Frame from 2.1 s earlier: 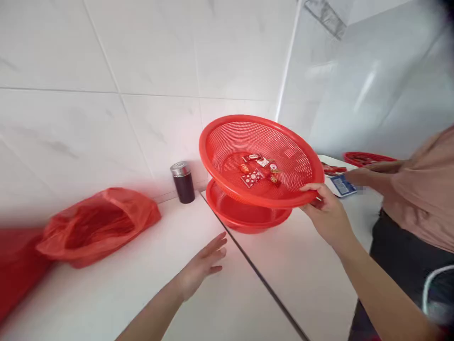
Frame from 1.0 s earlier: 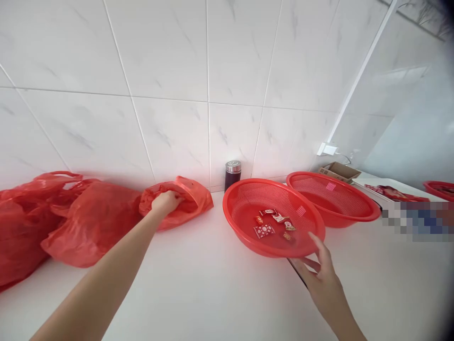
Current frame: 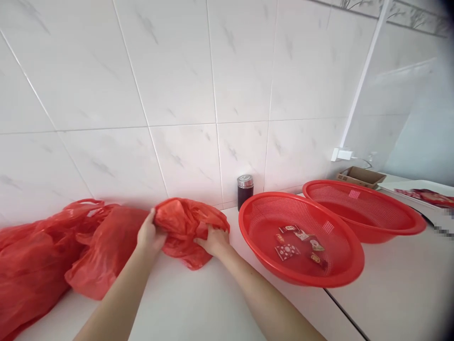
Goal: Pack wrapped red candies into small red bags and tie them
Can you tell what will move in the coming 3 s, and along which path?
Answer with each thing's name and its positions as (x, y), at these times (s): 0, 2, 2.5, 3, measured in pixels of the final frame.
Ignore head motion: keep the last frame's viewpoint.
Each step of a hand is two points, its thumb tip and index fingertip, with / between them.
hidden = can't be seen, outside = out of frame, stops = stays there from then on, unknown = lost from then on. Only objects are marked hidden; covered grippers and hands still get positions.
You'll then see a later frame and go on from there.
bundle of empty red plastic bags: (190, 230) (204, 219) (201, 228) (201, 228)
small red plastic bag: hidden (239, 313) outside outside
left hand: (158, 207)/(167, 209) (215, 216)/(215, 212) (214, 281)/(210, 292) (197, 282)/(190, 287)
right hand: (196, 242)/(205, 227) (279, 261)/(275, 265) (251, 335)/(239, 322) outside

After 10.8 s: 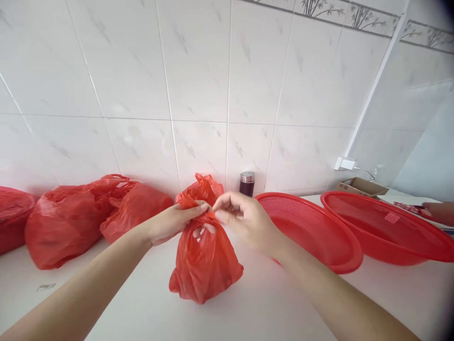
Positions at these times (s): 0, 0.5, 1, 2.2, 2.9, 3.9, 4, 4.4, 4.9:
small red plastic bag: (205, 260) (211, 256) (210, 262) (221, 258) (220, 259) (216, 275) (213, 278) (182, 286) (202, 276)
left hand: (211, 207)/(211, 225) (199, 226)/(206, 221) (178, 232)/(183, 242) (207, 233)/(204, 238) (205, 239)/(209, 238) (211, 257)/(209, 259) (211, 252)/(212, 253) (177, 239)/(175, 256) (160, 235)/(153, 233)
right hand: (217, 215)/(214, 217) (212, 218)/(205, 212) (231, 237)/(236, 251) (237, 247)/(239, 245) (236, 249)/(240, 247) (229, 258)/(235, 256) (224, 261)/(233, 260) (211, 271)/(220, 283) (229, 247)/(230, 255)

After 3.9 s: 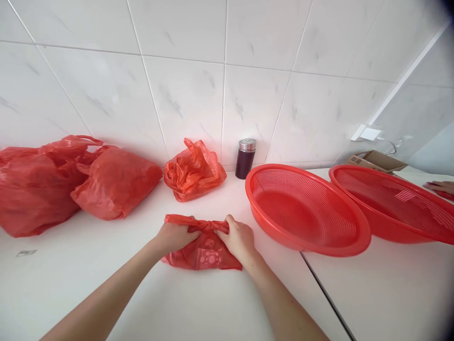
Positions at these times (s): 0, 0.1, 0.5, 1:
small red plastic bag: (204, 246) (199, 250) (164, 260) (185, 251)
left hand: (198, 229)/(196, 231) (197, 226)/(199, 226) (159, 212)/(159, 228) (136, 208)/(130, 205)
right hand: (219, 230)/(225, 228) (213, 233)/(222, 233) (195, 246)/(204, 258) (216, 223)/(217, 231)

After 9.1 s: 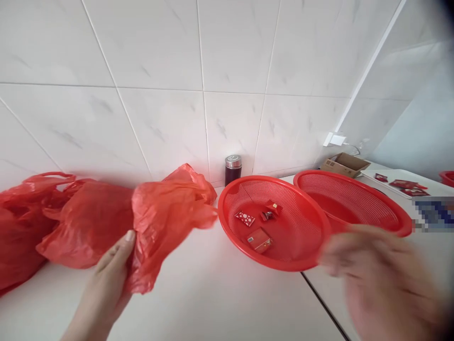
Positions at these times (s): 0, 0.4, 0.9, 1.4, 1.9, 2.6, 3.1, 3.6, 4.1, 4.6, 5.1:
small red plastic bag: (165, 225) (208, 291) (195, 307) (181, 324) outside outside outside (200, 326) (208, 338) (216, 332) (207, 330)
flat red candy box: (259, 241) (259, 241) (259, 241) (259, 241) (259, 241) (259, 241) (259, 241) (259, 241) (259, 241) (247, 268) (229, 310)
left hand: (137, 232)/(143, 236) (176, 292)/(184, 294) (191, 334)/(173, 292) (109, 329)/(114, 317) (177, 302)/(177, 288) (128, 316)/(129, 309) (169, 313)/(165, 313) (177, 307)/(174, 306) (171, 307)/(178, 297) (175, 306)/(184, 291) (176, 304)/(183, 289)
right hand: (339, 249)/(327, 232) (220, 290)/(212, 275) unknown

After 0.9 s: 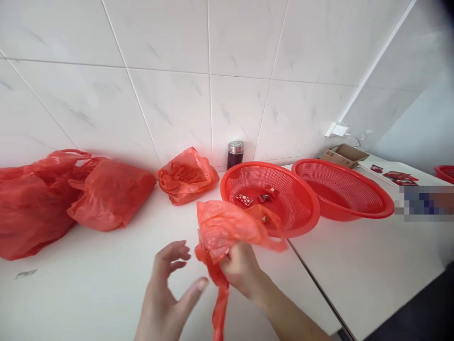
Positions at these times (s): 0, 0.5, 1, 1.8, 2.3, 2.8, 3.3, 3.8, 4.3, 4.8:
small red plastic bag: (203, 253) (192, 264) (198, 276) (176, 287) (185, 287) (207, 266) (211, 282) (218, 278) (211, 276) (220, 273)
flat red candy box: (258, 215) (258, 215) (258, 215) (258, 215) (258, 215) (258, 215) (258, 215) (246, 234) (229, 259) (232, 262)
left hand: (201, 267)/(186, 242) (137, 267)/(139, 261) (188, 252)/(187, 244) (149, 262)/(150, 257) (180, 264)/(176, 264) (188, 256)/(184, 257) (182, 259)/(187, 253) (186, 258)/(191, 250) (186, 256)/(191, 248) (189, 259)/(192, 251)

